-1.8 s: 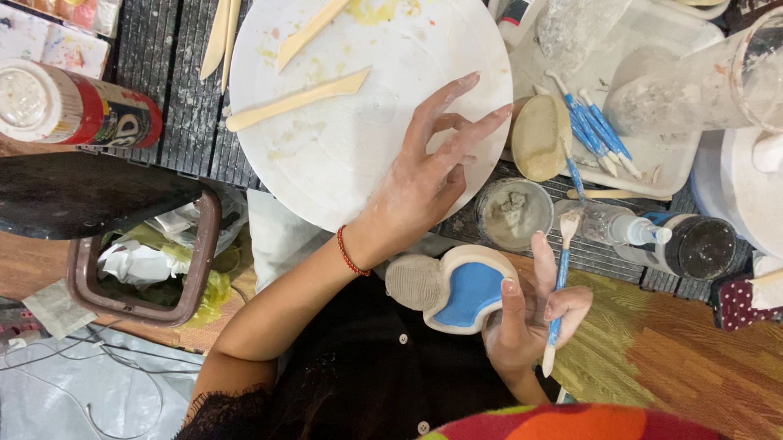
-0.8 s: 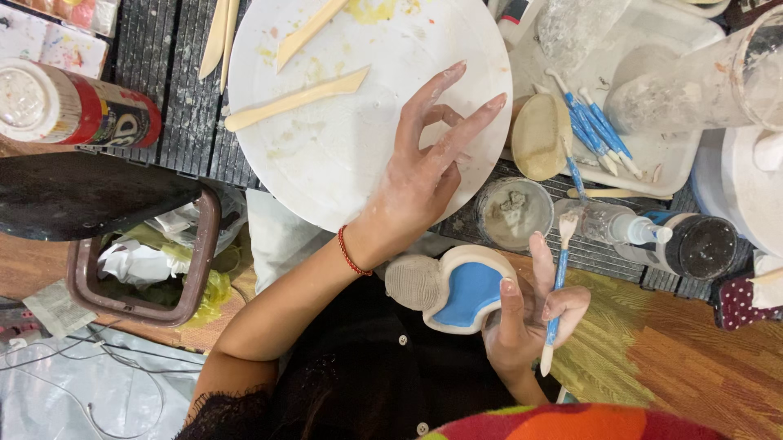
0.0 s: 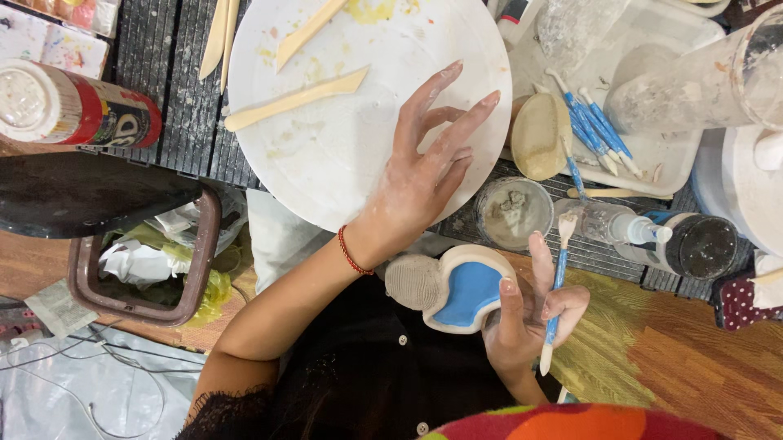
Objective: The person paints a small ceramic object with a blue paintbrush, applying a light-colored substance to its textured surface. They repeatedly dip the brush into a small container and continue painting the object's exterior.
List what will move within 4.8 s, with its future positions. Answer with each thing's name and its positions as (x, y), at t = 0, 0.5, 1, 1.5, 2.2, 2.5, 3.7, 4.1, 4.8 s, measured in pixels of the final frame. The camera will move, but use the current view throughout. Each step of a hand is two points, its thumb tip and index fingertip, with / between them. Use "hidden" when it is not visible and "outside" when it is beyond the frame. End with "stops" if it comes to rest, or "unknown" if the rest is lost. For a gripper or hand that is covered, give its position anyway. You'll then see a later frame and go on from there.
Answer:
left hand: (463, 154)/(488, 110) (469, 185)/(471, 172) (486, 182)/(464, 173) (413, 119)/(476, 106) (464, 161)/(483, 151) (465, 159)/(484, 151) (453, 153)/(451, 142) (443, 154)/(451, 141) (447, 172)/(454, 154)

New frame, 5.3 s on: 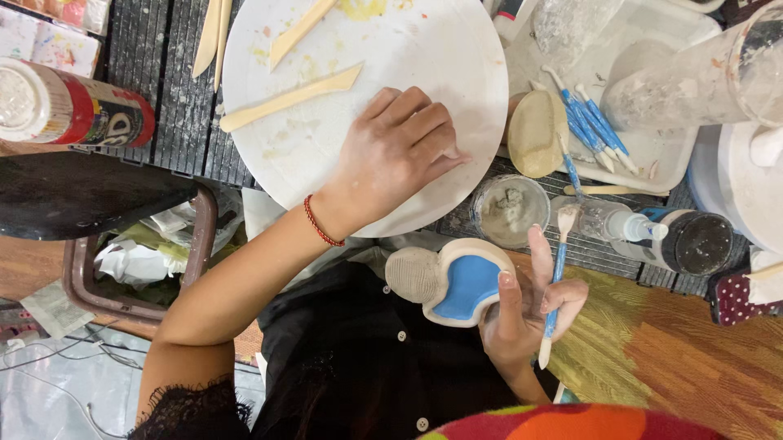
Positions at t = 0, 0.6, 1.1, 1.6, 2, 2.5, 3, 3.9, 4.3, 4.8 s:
clay piece with blue inset and textured dome: (451, 280) (457, 275) (477, 255) (499, 228) (516, 189) (549, 237) (515, 167) (500, 192) (497, 215) (493, 225)
blue-handled brush tool with white tips: (557, 285) (565, 281) (596, 272) (598, 322) (741, 345) (717, 318) (735, 313) outside outside outside
left hand: (458, 162)/(443, 147) (452, 160)/(443, 150) (421, 166)/(416, 130) (445, 257)/(458, 202) (454, 214)/(497, 170) (477, 259)/(547, 174) (485, 215)/(485, 153) (450, 253)/(473, 156) (398, 226)/(471, 141) (383, 132)/(481, 135)
right hand: (505, 274)/(545, 289) (514, 269)/(553, 288) (549, 249)/(585, 274) (578, 285)/(587, 301) (740, 399)/(698, 335) (729, 355)/(686, 295) (781, 406)/(703, 302) outside outside outside/(714, 206)

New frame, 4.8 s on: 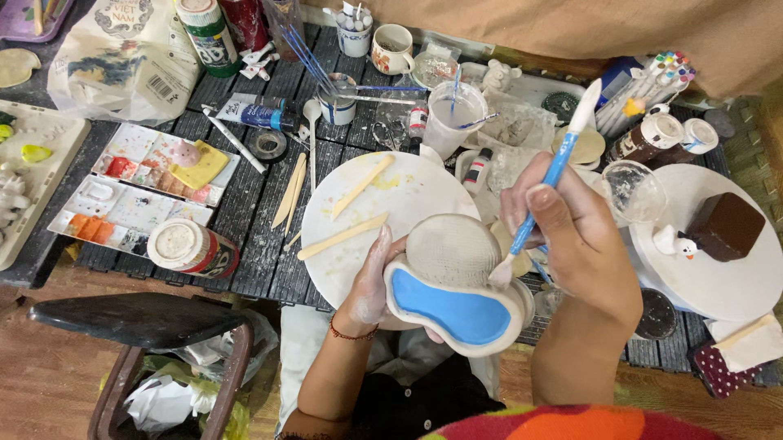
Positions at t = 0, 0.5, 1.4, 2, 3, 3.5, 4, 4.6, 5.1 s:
clay piece with blue inset and textured dome: (458, 285) (456, 291) (452, 291) (453, 296) (445, 292) stops
blue-handled brush tool with white tips: (548, 186) (541, 197) (563, 212) (560, 221) (540, 231) (543, 243) (593, 247) (529, 217) (496, 210)
left hand: (381, 228)/(440, 234) (401, 238)/(445, 245) (402, 236)/(440, 249) (404, 237)/(436, 242) (397, 234)/(433, 241) (392, 231)/(428, 235) (396, 232)/(433, 239) stops
right hand: (539, 192)/(521, 212) (522, 211)/(512, 221) (556, 212)/(535, 215) (559, 238)/(535, 247) (559, 202)/(535, 230) (561, 216)/(544, 238) (592, 233)/(585, 246) (473, 246)/(503, 243) (449, 229)/(484, 234)

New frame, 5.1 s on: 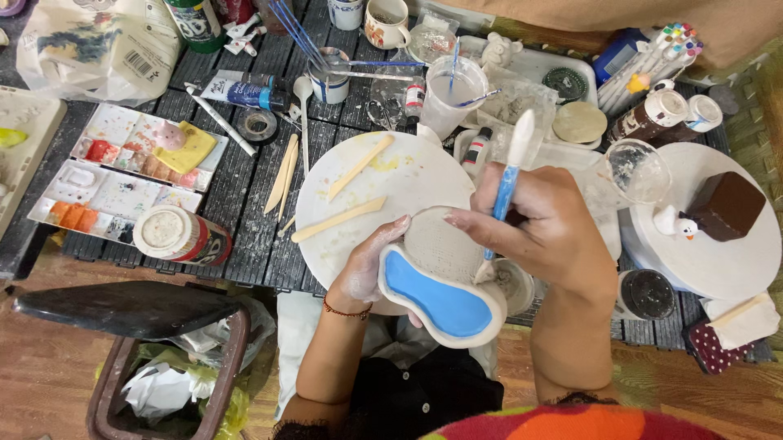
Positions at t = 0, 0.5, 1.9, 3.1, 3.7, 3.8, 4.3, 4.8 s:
clay piece with blue inset and textured dome: (443, 276) (444, 275) (443, 264) (441, 264) (439, 258) (441, 262) (452, 279) (453, 286)
blue-handled brush tool with white tips: (504, 198) (589, 218) (621, 345) (586, 349) (619, 328) (620, 309) (543, 237) (542, 235)
left hand: (398, 221)/(432, 227) (399, 217)/(445, 229) (386, 218)/(431, 222) (382, 239)/(429, 229) (383, 244)/(431, 227) (381, 244)/(430, 230) (394, 239)/(437, 238) (401, 236)/(454, 242)
right hand: (454, 218)/(490, 223) (517, 215)/(558, 240) (604, 341)/(594, 304) (579, 337)/(576, 305) (634, 309)/(606, 289) (630, 293)/(606, 275) (563, 202)/(535, 241) (563, 197)/(533, 236)

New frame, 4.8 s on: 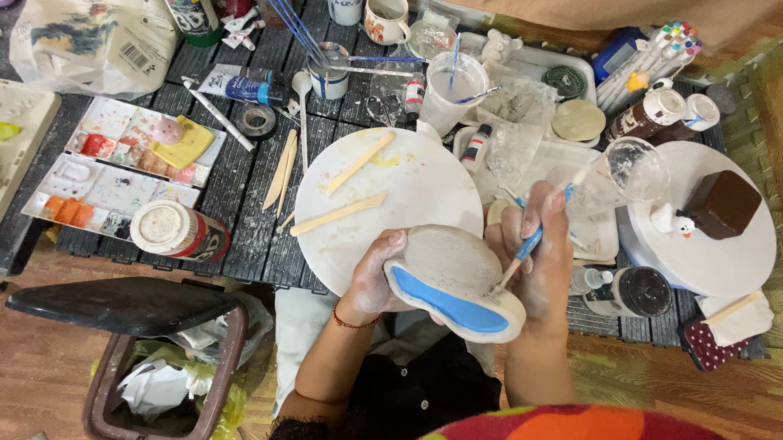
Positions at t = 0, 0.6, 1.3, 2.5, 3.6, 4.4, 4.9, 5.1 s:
clay piece with blue inset and textured dome: (451, 282) (452, 283) (440, 276) (446, 276) (440, 249) (446, 250) stops
blue-handled brush tool with white tips: (541, 230) (569, 227) (579, 264) (525, 238) (622, 269) (596, 254) (641, 242) (640, 259)
left hand: (398, 232)/(452, 237) (400, 227)/(444, 233) (386, 218)/(427, 226) (396, 215)/(443, 216) (387, 222)/(427, 214) (399, 224)/(438, 216) stops
right hand: (562, 191)/(532, 231) (598, 195)/(557, 223) (610, 258)/(573, 253) (550, 231)/(524, 234) (573, 258)/(578, 247) (545, 243)/(550, 238) (598, 233)/(598, 222) (586, 257)/(588, 246)

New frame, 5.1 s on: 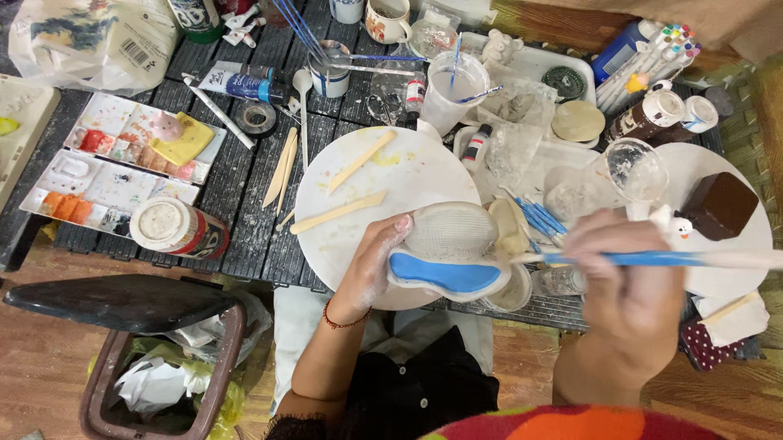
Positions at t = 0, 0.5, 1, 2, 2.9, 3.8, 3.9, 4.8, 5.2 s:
blue-handled brush tool with white tips: (642, 258) (562, 225) (568, 227) (620, 244) (597, 242) (638, 234) (625, 253) (557, 249) (630, 222)
left hand: (403, 221)/(437, 222) (411, 227)/(446, 230) (408, 226)/(444, 227) (402, 224)/(438, 237) (404, 226)/(438, 232) (407, 225)/(441, 231) (406, 224)/(440, 231) (412, 225)/(445, 237) (411, 221)/(444, 230)
right hand: (589, 257)/(590, 245) (514, 239)/(521, 231) (532, 230)/(541, 226) (562, 248)/(565, 248) (549, 242)/(555, 238) (601, 241)/(594, 228) (569, 261)/(564, 244) (511, 260)/(522, 252) (600, 223)/(598, 211)

